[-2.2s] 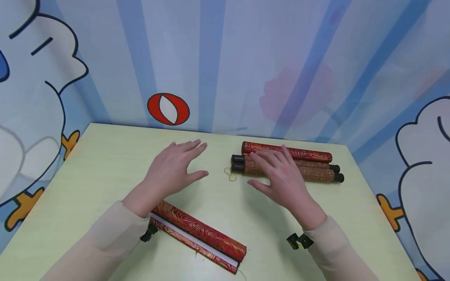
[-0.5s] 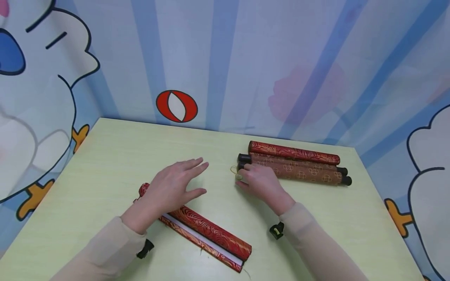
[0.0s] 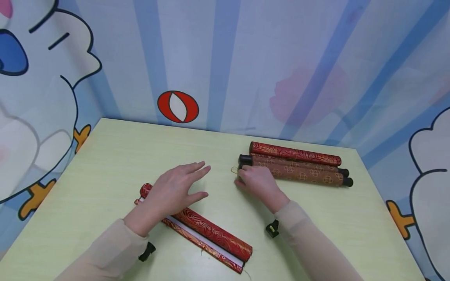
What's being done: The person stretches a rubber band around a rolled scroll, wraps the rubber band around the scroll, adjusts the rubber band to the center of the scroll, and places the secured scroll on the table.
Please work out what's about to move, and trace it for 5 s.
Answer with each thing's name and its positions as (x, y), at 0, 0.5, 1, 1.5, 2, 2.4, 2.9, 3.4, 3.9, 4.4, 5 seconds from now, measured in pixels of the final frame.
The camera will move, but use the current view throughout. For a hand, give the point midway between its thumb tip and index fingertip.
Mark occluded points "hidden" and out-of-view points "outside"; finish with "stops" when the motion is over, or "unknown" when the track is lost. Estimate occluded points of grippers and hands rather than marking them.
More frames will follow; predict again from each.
yellow rubber band: (235, 172) (234, 171) (236, 167) (243, 167) (246, 167) (246, 167) (242, 170) (243, 164) (242, 163) (245, 169) (255, 168)
right hand: (237, 177) (238, 175) (240, 169) (248, 168) (250, 168) (254, 162) (256, 158) (253, 162) (241, 167) (234, 169) (244, 164)

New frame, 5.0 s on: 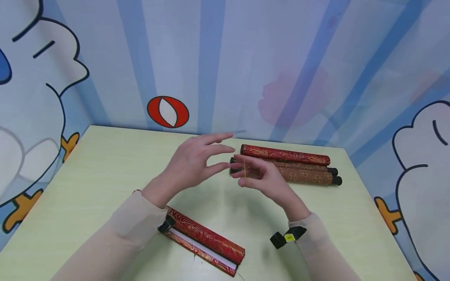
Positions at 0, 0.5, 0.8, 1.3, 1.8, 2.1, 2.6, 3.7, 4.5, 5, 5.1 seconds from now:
red patterned rolled scroll: (184, 231) (184, 231) (184, 231) (184, 231) (184, 231) (184, 231) (184, 229) (186, 222) (192, 184) (192, 163) (192, 160)
yellow rubber band: (245, 170) (257, 167) (254, 169) (258, 168) (257, 168) (254, 168) (254, 168) (254, 169) (265, 167) (270, 164) (271, 163)
left hand: (230, 158) (222, 164) (215, 175) (198, 197) (187, 216) (188, 218) (189, 219) (187, 214) (192, 182) (193, 162) (194, 160)
right hand: (234, 166) (246, 163) (245, 166) (248, 166) (247, 166) (244, 166) (244, 166) (245, 167) (254, 164) (260, 161) (260, 160)

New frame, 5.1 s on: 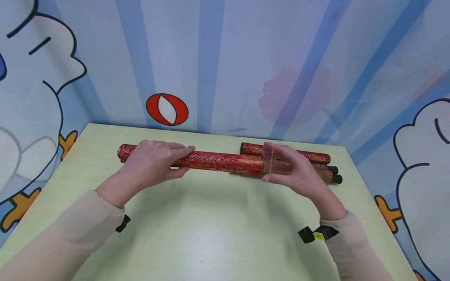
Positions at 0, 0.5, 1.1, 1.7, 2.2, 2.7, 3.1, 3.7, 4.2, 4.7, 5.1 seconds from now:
red patterned rolled scroll: (191, 159) (192, 152) (194, 152) (196, 154) (195, 153) (196, 149) (197, 150) stops
yellow rubber band: (271, 162) (268, 157) (262, 157) (260, 156) (248, 155) (249, 150) (251, 151) (250, 143) stops
left hand: (193, 158) (194, 152) (196, 151) (198, 153) (197, 152) (200, 149) (202, 149) stops
right hand: (260, 159) (258, 155) (252, 154) (252, 156) (259, 150) (259, 156) (249, 156) (250, 147) (247, 148) (246, 150) (248, 153)

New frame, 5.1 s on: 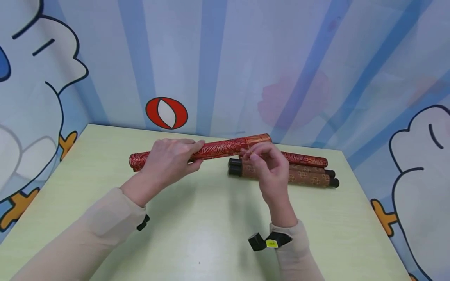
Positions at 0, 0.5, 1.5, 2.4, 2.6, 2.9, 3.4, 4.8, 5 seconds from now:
red patterned rolled scroll: (200, 152) (200, 143) (200, 143) (199, 148) (197, 150) (199, 151) (196, 151) (200, 153) (201, 151)
yellow rubber band: (248, 148) (247, 149) (242, 156) (246, 156) (247, 155) (251, 153) (252, 154) (252, 156) (248, 151)
right hand: (249, 155) (245, 161) (241, 160) (248, 162) (249, 160) (253, 156) (252, 157) (251, 160) (255, 165)

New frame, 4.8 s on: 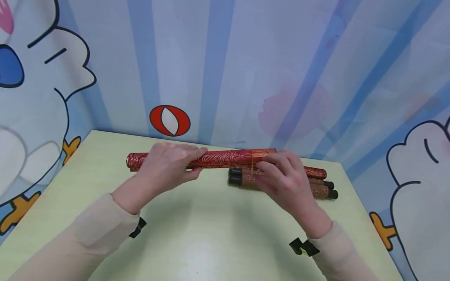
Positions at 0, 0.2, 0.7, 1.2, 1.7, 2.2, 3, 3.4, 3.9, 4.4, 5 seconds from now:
red patterned rolled scroll: (202, 159) (203, 158) (207, 158) (208, 160) (206, 153) (207, 149) (205, 152) (206, 157) (205, 160) (208, 162) (208, 163)
yellow rubber band: (252, 164) (248, 159) (256, 156) (254, 157) (249, 161) (252, 162) (246, 166) (251, 166) (257, 165) (261, 170) (261, 171)
left hand: (205, 159) (205, 157) (211, 158) (211, 160) (208, 153) (211, 149) (208, 151) (209, 156) (206, 161) stops
right hand: (252, 167) (255, 173) (251, 163) (251, 163) (245, 176) (241, 167) (248, 169) (258, 170) (260, 162) (259, 161) (257, 166)

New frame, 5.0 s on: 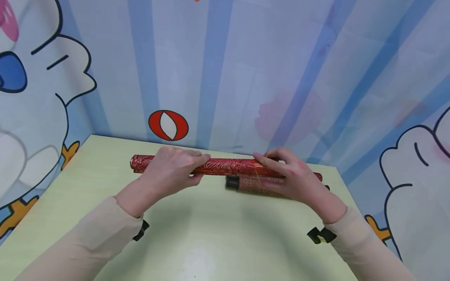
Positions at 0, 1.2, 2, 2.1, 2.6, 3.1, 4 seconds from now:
left hand: (204, 166) (207, 164) (217, 162) (216, 162) (219, 165) stops

